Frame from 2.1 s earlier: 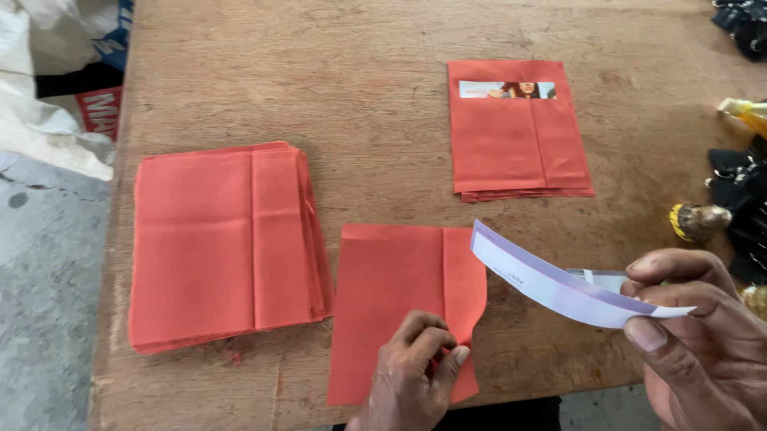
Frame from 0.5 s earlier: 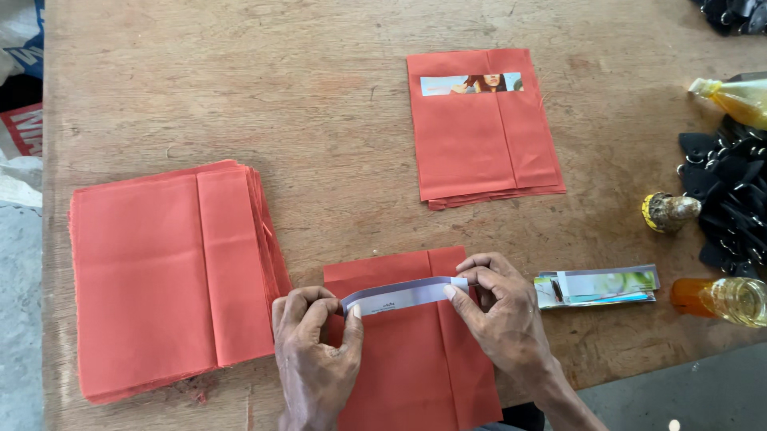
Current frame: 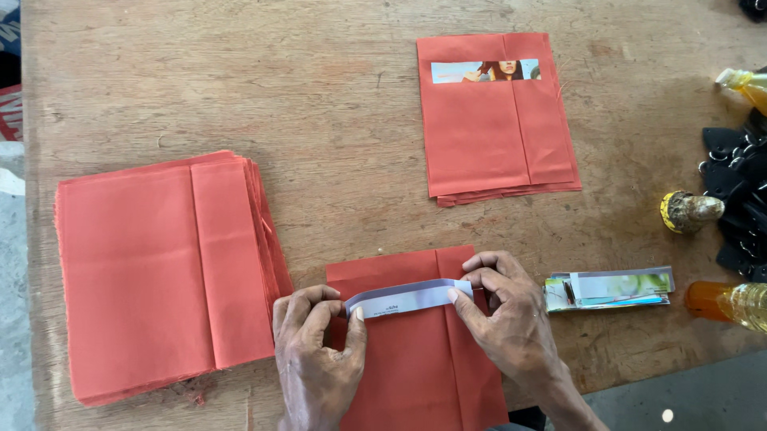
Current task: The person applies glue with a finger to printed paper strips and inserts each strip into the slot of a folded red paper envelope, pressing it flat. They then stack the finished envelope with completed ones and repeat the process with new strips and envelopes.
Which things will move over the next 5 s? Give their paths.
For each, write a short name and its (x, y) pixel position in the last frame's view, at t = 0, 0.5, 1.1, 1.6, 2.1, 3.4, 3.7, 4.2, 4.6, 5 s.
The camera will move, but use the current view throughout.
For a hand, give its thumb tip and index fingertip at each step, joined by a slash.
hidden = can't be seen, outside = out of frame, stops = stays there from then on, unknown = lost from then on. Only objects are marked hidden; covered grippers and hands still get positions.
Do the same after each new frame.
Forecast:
left hand: (358, 314)/(344, 311) (359, 315)/(344, 314) (362, 313)/(348, 310) (357, 316)/(327, 296) (300, 316)/(247, 294) (340, 307)/(290, 273) (339, 308)/(291, 274) (335, 306)/(288, 278) (360, 332)/(335, 288) (382, 341)/(359, 292)
right hand: (454, 295)/(462, 287) (452, 297)/(461, 290) (452, 294)/(462, 289) (483, 284)/(507, 244) (503, 287)/(528, 246) (468, 290)/(506, 243) (466, 291)/(504, 244) (400, 350)/(417, 287) (382, 354)/(402, 289) (479, 339)/(513, 277)

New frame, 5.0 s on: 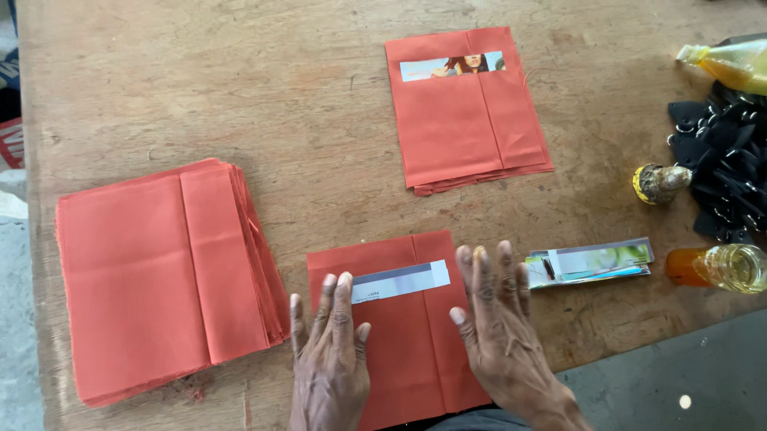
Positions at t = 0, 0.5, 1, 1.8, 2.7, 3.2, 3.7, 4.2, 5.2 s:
red folded envelope sheet: (394, 328) (394, 328) (394, 328) (394, 328) (394, 328) (389, 336) (376, 360) (361, 327) (433, 303)
white and purple paper strip: (388, 283) (388, 283) (388, 283) (388, 283) (388, 283) (382, 281) (375, 285) (367, 290) hidden
left hand: (364, 321)/(336, 275) (385, 333)/(328, 281) (358, 335)/(323, 289) (363, 336)/(328, 288) (356, 333)/(308, 287) (324, 297)/(303, 252) (357, 317)/(274, 210) (329, 296)/(238, 202) (432, 277)/(431, 151)
right hand: (454, 311)/(478, 248) (450, 320)/(455, 263) (382, 344)/(388, 283) (425, 315)/(436, 257) (377, 331)/(386, 268) (425, 309)/(448, 209) (371, 335)/(328, 201) (408, 303)/(383, 175) (496, 272)/(466, 170)

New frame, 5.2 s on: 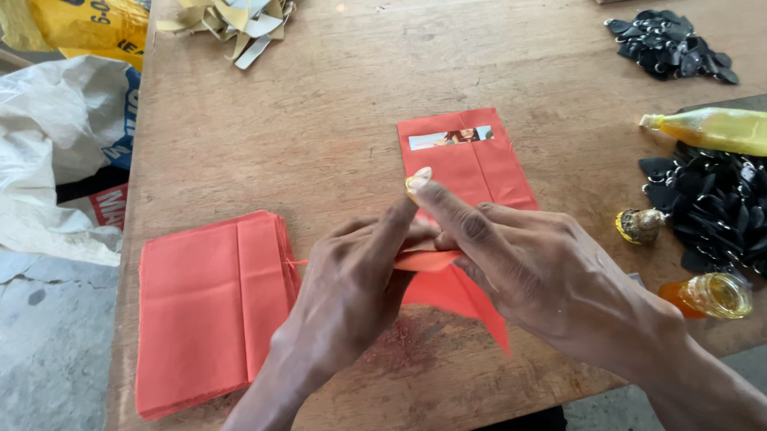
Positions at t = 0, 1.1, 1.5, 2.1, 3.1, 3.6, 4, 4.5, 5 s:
red folded envelope sheet: (422, 278) (438, 295) (475, 215) (467, 172) stops
white and purple paper strip: hidden (438, 281) (469, 189) (451, 143) stops
left hand: (423, 265)/(413, 177) (361, 273)/(364, 253) (419, 182)/(410, 168) (425, 137)/(399, 93) (420, 131)/(424, 120) (552, 255)/(562, 226) (506, 293)/(531, 279) (594, 303)/(598, 281) (598, 282)/(593, 276)
right hand: (462, 256)/(427, 181) (502, 268)/(497, 175) (544, 167)/(559, 109) (500, 122)/(513, 77) (516, 106)/(521, 58) (541, 260)/(550, 191) (538, 329)/(545, 249) (669, 359)/(710, 285) (766, 342)/outside

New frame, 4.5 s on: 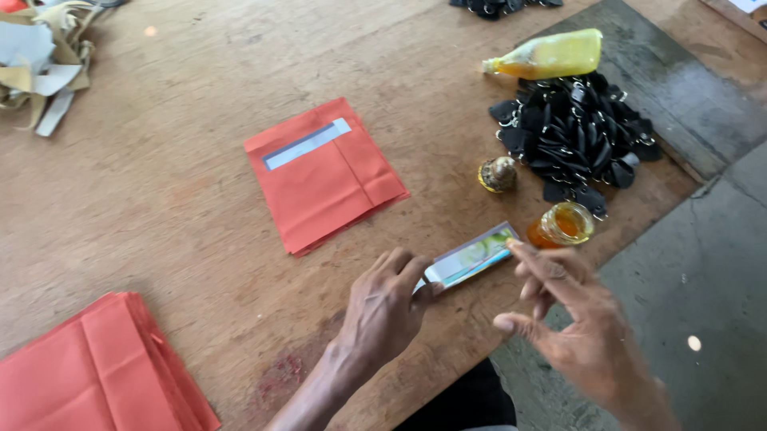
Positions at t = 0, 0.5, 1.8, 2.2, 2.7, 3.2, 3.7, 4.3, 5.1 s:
green and blue printed paper strip: (467, 256) (473, 247) (534, 304) (530, 310) (531, 309) (531, 309) (521, 313) stops
left hand: (432, 289)/(429, 266) (454, 254)/(447, 251) (531, 306)/(537, 295) (528, 310)/(534, 299) (532, 308)/(535, 298) (522, 308)/(524, 302) (496, 293)/(493, 284) (500, 288)/(497, 281) (492, 288)/(490, 284)
right hand: (498, 325)/(510, 244) (588, 270)/(587, 216) (649, 270)/(673, 234) (582, 353)/(598, 283) (567, 356)/(579, 287) (542, 381)/(544, 310) (514, 397)/(506, 329) (556, 364)/(576, 298) (539, 366)/(523, 305)

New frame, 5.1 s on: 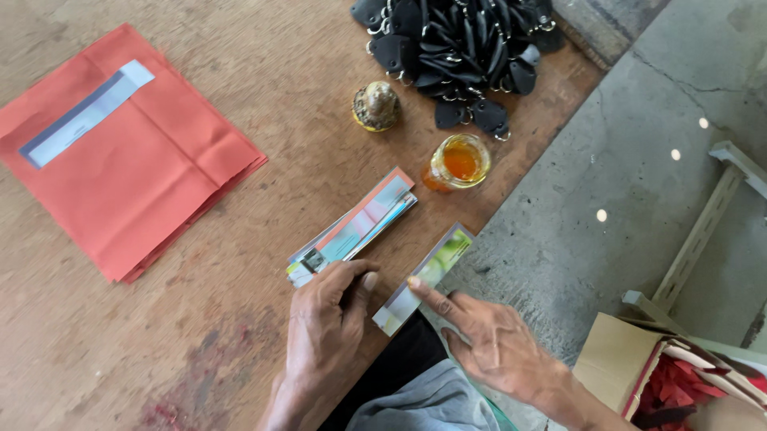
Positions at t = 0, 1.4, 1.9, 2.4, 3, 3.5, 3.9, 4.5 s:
left hand: (373, 278)/(372, 269) (357, 279)/(361, 271) (366, 280)/(367, 269) (368, 276)/(372, 268) (362, 289)/(365, 279) (348, 308)/(347, 290) (382, 358)/(369, 312) (385, 333)/(365, 305)
right hand: (449, 335)/(419, 278) (437, 357)/(380, 329) (496, 301)/(454, 259) (503, 265)/(471, 227) (439, 356)/(385, 317) (433, 349)/(380, 321) (430, 345)/(387, 314) (397, 326)/(387, 292)

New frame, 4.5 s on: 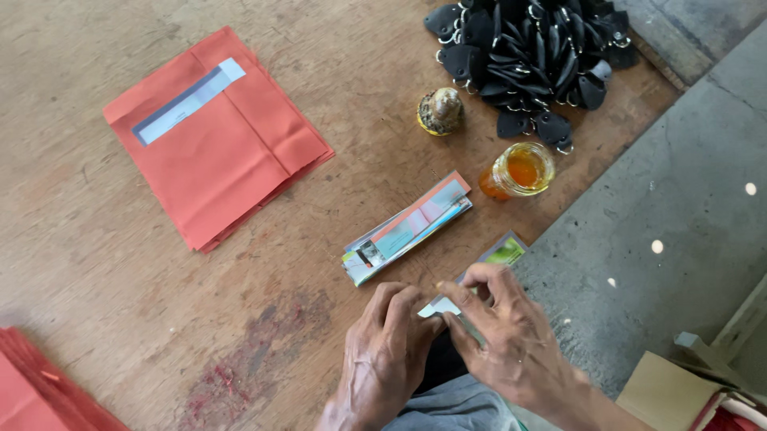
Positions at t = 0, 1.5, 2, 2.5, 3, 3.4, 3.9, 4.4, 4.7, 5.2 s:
green and blue printed paper strip: (475, 277) (479, 275) (465, 279) (451, 268) (253, 313) (201, 334) (188, 348) (202, 329) (213, 330) (240, 317)
red folded envelope sheet: (26, 395) (26, 395) (26, 395) (26, 395) (26, 395) outside outside (227, 406) (250, 394) (246, 398)
left hand: (438, 325)/(422, 294) (407, 324)/(408, 304) (418, 316)/(415, 302) (355, 339)/(353, 333) (193, 427)/outside outside outside (222, 420)/outside (269, 418)/(247, 423) outside
right hand: (447, 321)/(442, 286) (453, 331)/(454, 314) (445, 329)/(440, 309) (457, 312)/(475, 299) (185, 369)/(210, 339) (139, 405)/(149, 373) outside/(115, 411) (137, 420)/(138, 399) (147, 423)/(143, 388) (200, 389)/(190, 366)

